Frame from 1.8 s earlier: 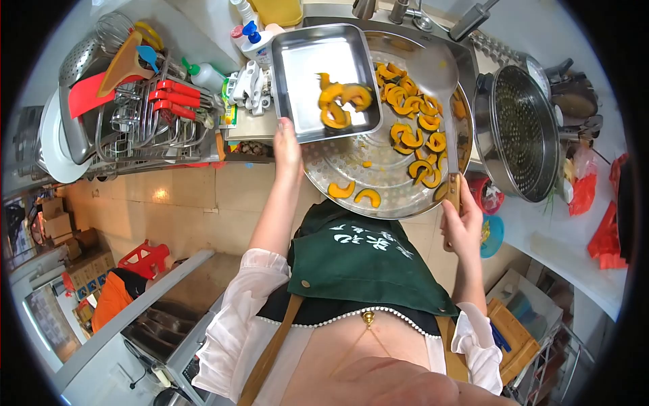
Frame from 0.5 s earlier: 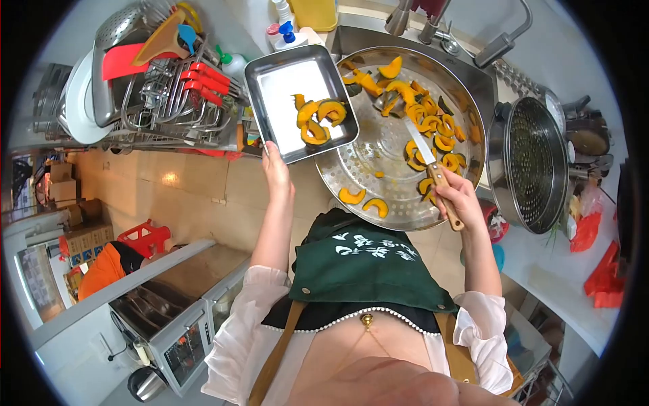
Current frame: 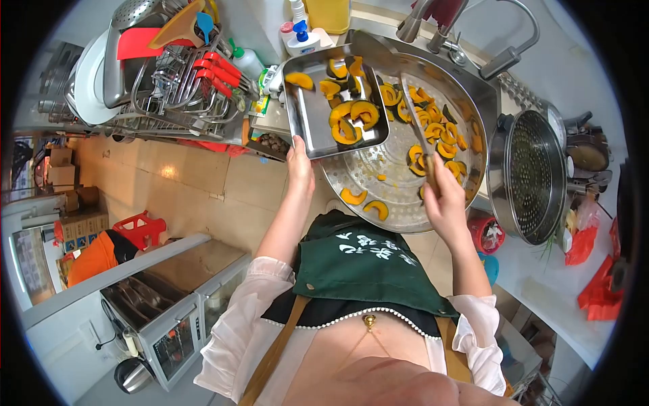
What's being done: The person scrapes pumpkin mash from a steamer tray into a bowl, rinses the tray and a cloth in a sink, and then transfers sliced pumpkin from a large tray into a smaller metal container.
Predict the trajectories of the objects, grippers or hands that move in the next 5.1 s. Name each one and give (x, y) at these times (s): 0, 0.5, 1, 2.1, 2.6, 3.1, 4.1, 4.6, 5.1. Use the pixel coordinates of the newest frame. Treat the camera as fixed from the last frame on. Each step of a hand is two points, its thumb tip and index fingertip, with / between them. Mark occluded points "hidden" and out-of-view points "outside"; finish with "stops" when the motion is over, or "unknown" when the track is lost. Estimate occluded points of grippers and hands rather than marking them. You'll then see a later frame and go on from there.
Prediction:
rectangular metal container: (335, 101) (312, 101) (299, 110) (309, 103) (291, 117) (297, 114) (294, 124) (280, 137) (279, 136)
metal spatula with wooden handle: (412, 110) (417, 190) (405, 124) (439, 133) (416, 113) (422, 130) (422, 126) (372, 168) (404, 161)
left hand: (295, 135)/(308, 135) (276, 139)/(287, 135) (265, 152)/(275, 146) (272, 142)/(284, 137) (257, 160)/(267, 154) (263, 156)/(275, 152) (259, 168)/(273, 162) (249, 188)/(264, 181) (247, 184)/(262, 176)
right hand: (430, 183)/(436, 151) (431, 210)/(426, 210) (409, 141)/(407, 139) (447, 181)/(449, 157) (430, 120)/(430, 125) (433, 149)/(423, 141) (435, 157)/(430, 141) (387, 189)/(379, 182) (423, 196)/(415, 175)

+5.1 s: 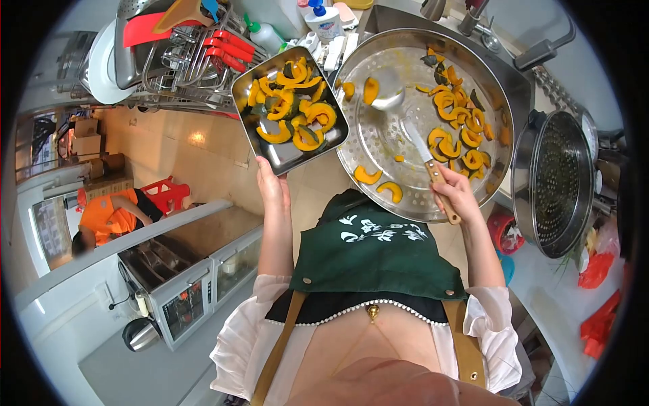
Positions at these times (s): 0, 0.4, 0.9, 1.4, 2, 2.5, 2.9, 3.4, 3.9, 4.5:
rectangular metal container: (290, 111) (320, 95) (285, 101) (303, 98) (336, 88) (378, 82) (379, 83) (384, 83) (406, 81) (360, 76)
metal spatula with wooden handle: (419, 145) (408, 117) (390, 127) (440, 133) (477, 182) (420, 210) (445, 151) (463, 153) (441, 119) (460, 185)
left hand: (255, 159)/(272, 150) (280, 136)/(297, 130) (250, 149)/(264, 139) (264, 141)/(280, 133) (290, 123)/(309, 117) (327, 102)/(343, 101) (328, 103)/(343, 102) (335, 99)/(349, 99) (358, 92)/(368, 94) (311, 100)/(326, 98)
right hand: (435, 186)/(430, 162) (431, 185)/(435, 150) (397, 161)/(397, 143) (447, 186)/(449, 157) (475, 227)/(476, 205) (428, 231)/(422, 230) (439, 163)/(435, 164) (460, 178)/(459, 167) (431, 186)/(446, 158) (471, 212)/(466, 211)

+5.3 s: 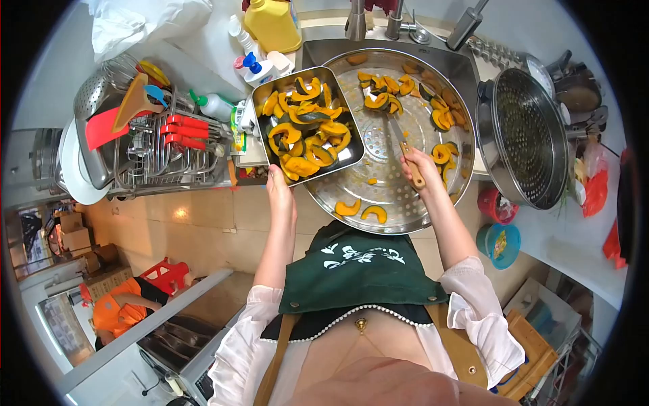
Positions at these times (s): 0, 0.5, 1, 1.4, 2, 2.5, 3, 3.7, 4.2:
rectangular metal container: (307, 126) (331, 113) (334, 114) (325, 114) (302, 130) (294, 136) (318, 126) (327, 109) (337, 117)
metal spatula with wooden handle: (399, 135) (401, 128) (396, 103) (450, 165) (402, 133) (386, 109) (379, 107) (426, 126) (432, 123)
left hand: (270, 165)/(280, 157) (291, 146)/(304, 142) (293, 149)/(301, 141) (282, 154)/(295, 147) (264, 173)/(277, 165) (260, 184)/(272, 174) (278, 167)/(287, 159) (284, 152)/(300, 143) (295, 157)/(306, 148)
right hand: (407, 154)/(404, 153) (427, 181)/(418, 151) (419, 171)/(420, 136) (456, 199)/(450, 185) (415, 147)/(413, 152) (397, 127)/(393, 127) (417, 167)/(412, 134) (440, 165)/(436, 144) (452, 178)/(446, 148)

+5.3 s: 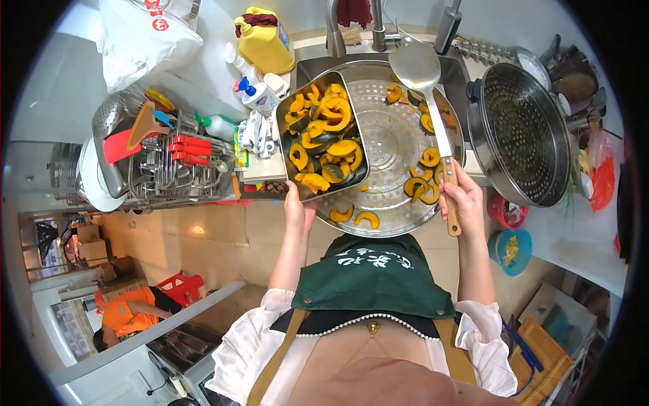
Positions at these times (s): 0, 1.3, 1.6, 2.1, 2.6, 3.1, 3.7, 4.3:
rectangular metal container: (320, 136) (327, 139) (329, 138) (337, 137) (340, 123) (334, 132) (328, 136) (329, 136)
metal spatula with wooden handle: (439, 130) (414, 138) (417, 145) (387, 126) (437, 123) (431, 161) (390, 120) (401, 158)
left hand: (288, 180)/(303, 169) (291, 176)/(302, 168) (296, 173)/(308, 167) (300, 171)/(312, 163) (305, 162)/(319, 154) (300, 164)/(314, 158) (295, 174)/(310, 166) (299, 170)/(312, 162)
right hand: (448, 185)/(448, 157) (409, 152)/(408, 151) (420, 171)/(418, 161) (411, 183)/(410, 155) (437, 185)/(446, 158) (441, 175)/(436, 176) (393, 133)/(392, 134) (426, 203)/(423, 177)

